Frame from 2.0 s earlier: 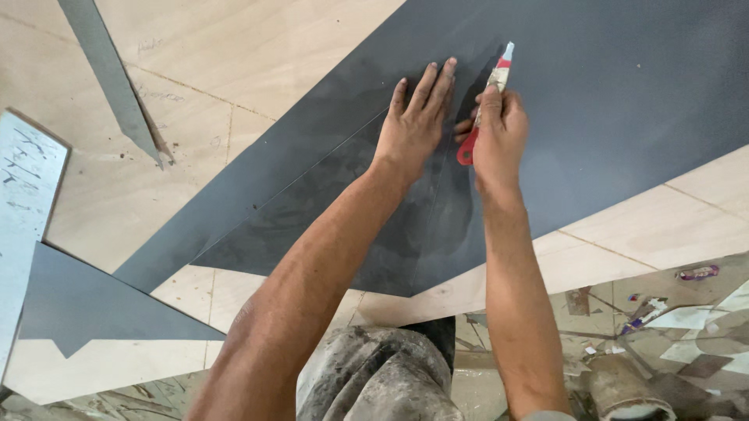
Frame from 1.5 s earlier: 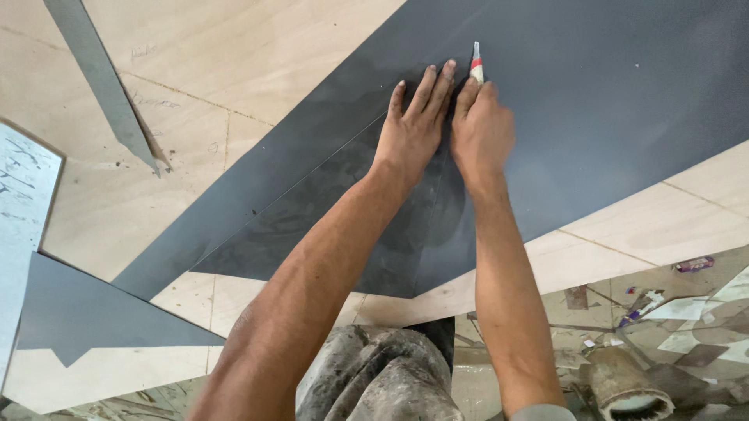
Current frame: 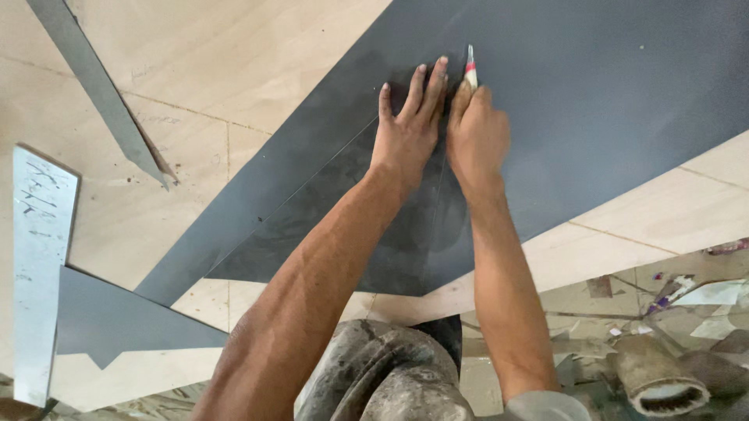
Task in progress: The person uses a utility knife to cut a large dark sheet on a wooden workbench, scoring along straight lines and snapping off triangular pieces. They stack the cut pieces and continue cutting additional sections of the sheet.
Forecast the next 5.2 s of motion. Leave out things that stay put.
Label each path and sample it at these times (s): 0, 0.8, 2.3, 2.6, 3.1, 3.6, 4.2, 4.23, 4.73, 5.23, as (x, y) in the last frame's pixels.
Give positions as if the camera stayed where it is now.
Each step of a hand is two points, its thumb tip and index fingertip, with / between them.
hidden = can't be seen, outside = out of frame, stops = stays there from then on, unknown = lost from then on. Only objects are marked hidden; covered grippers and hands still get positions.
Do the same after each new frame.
red and white utility knife: (472, 80) (444, 241) (455, 193) (453, 189) (429, 297) (450, 181) (434, 297) (434, 296) (452, 196) (446, 241)
left hand: (406, 156)/(443, 84) (414, 153)/(447, 90) (397, 236)/(427, 184) (398, 234)/(429, 183) (396, 227)/(426, 182) (397, 230)/(427, 180) (395, 239)/(425, 193) (394, 236)/(426, 191) (392, 236)/(428, 185) (399, 239)/(431, 193)
right hand: (462, 92)/(465, 110) (434, 238)/(445, 252) (445, 198)/(450, 210) (444, 200)/(454, 210) (424, 301)/(433, 310) (443, 185)/(449, 196) (425, 300)/(436, 307) (425, 298)/(435, 305) (446, 204)/(447, 216) (448, 191)/(452, 192)

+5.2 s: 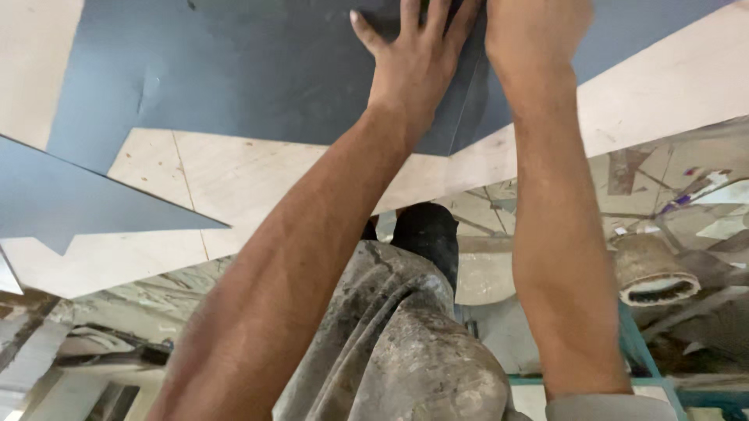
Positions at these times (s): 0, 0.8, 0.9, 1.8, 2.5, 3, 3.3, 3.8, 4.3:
red and white utility knife: (484, 80) (459, 168) (480, 153) (453, 184) (459, 139) (539, 77) outside outside outside
right hand: outside (451, 163)/(457, 174) (471, 145)/(468, 159) (443, 186)/(453, 197) (449, 141)/(460, 154) (516, 77)/(517, 93) outside outside outside

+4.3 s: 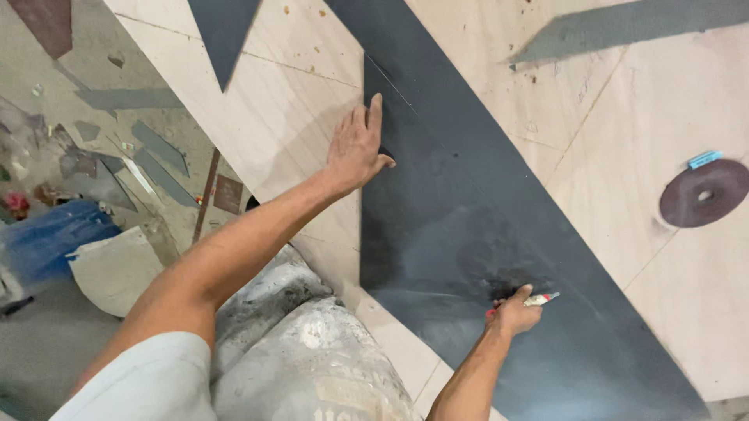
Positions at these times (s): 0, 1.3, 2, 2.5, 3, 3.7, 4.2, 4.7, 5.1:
red and white utility knife: (531, 302) (411, 72) (417, 81) (482, 141) (417, 75) (492, 182) (409, 67) (412, 67) (406, 69)
left hand: (392, 166)/(379, 98) (400, 150)/(402, 94) (400, 148)/(401, 94) (396, 155)/(397, 88) (402, 151)/(406, 86) (393, 154)/(396, 91) (396, 154)/(401, 88) stops
right hand: (529, 284)/(522, 292) (407, 79)/(426, 87) (419, 96)/(442, 101) (470, 144)/(488, 152) (413, 83)/(436, 89) (484, 186)/(505, 194) (405, 76)/(427, 82) (407, 76)/(431, 83) (401, 79)/(426, 85)

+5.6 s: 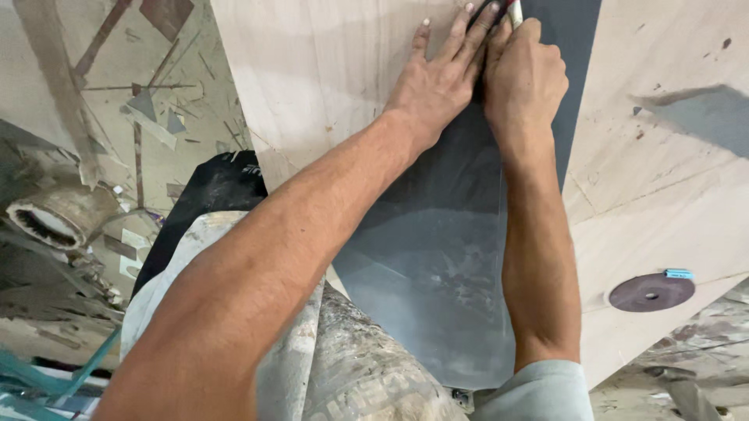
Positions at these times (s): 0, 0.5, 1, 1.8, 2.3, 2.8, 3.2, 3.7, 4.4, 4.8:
red and white utility knife: (515, 13) (514, 52) (514, 86) (504, 173) (521, 181) (515, 172) (519, 171) (510, 149) (497, 239) (508, 173)
left hand: (436, 99)/(488, 33) (441, 92)/(489, 31) (446, 99)/(494, 34) (428, 109)/(479, 45) (422, 112)/(451, 61) (425, 108)/(467, 56) (436, 203)/(480, 164) (433, 187)/(484, 147) (428, 212)/(479, 150) (429, 208)/(484, 145)
right hand: (503, 23)/(518, 47) (500, 25)/(519, 38) (504, 92)/(518, 111) (494, 163)/(509, 183) (495, 177)/(516, 198) (487, 168)/(511, 190) (493, 165)/(513, 188) (503, 153)/(513, 168) (488, 241)/(499, 256) (503, 181)/(509, 193)

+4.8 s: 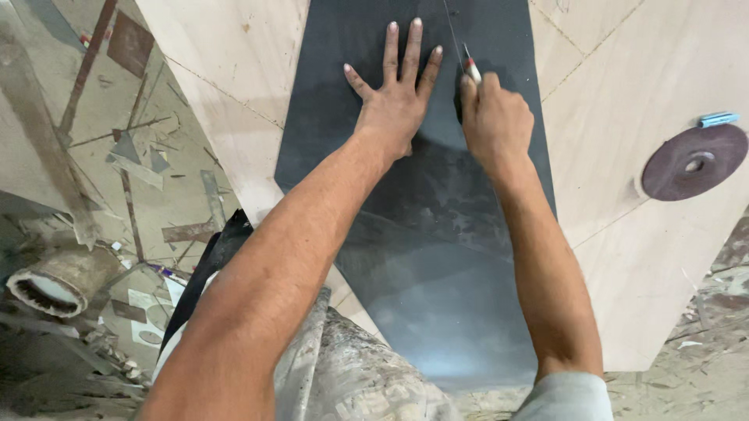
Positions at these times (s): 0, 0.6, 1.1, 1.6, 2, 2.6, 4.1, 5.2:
red and white utility knife: (474, 74) (469, 47) (468, 44) (485, 148) (501, 167) (501, 157) (480, 138) (513, 218)
left hand: (403, 148)/(439, 48) (399, 130)/(442, 51) (400, 127)/(442, 51) (402, 150)/(436, 59) (405, 149)/(439, 46) (412, 148)/(436, 106) (433, 204)/(469, 133) (441, 195)/(481, 181)
right hand: (470, 82)/(484, 101) (463, 49)/(482, 75) (461, 49)/(481, 69) (473, 150)/(491, 167) (489, 168)/(506, 185) (483, 159)/(505, 173) (474, 144)/(489, 159) (491, 220)/(514, 235)

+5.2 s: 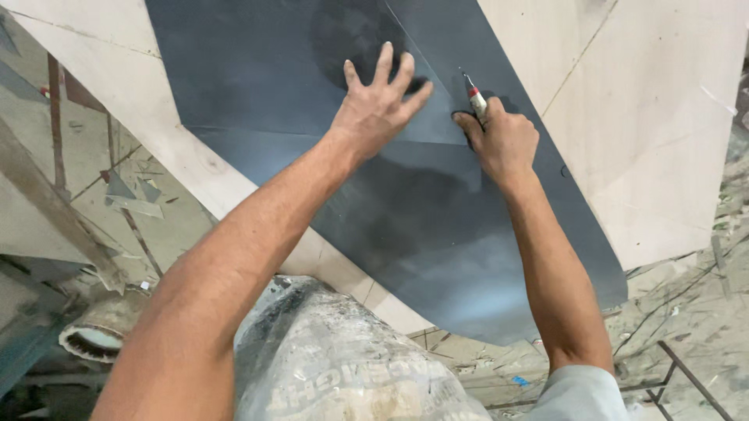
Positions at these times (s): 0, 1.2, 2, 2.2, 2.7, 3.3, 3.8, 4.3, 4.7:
red and white utility knife: (479, 105) (466, 103) (478, 158) (483, 167) (475, 142) (479, 156) (489, 131) (488, 144) (494, 176)
left hand: (390, 108)/(425, 73) (433, 130)/(430, 42) (426, 136)/(432, 51) (432, 133)/(437, 47) (430, 130)/(440, 47) (432, 134)/(432, 40) (427, 123)/(429, 29) (350, 93)/(415, 104) (376, 103)/(417, 129)
right hand: (454, 116)/(488, 127) (446, 118)/(475, 120) (473, 160)/(494, 170) (479, 176)/(499, 186) (470, 147)/(490, 159) (475, 163)/(494, 174) (466, 118)/(483, 147) (475, 139)/(475, 154) (499, 161)/(482, 166)

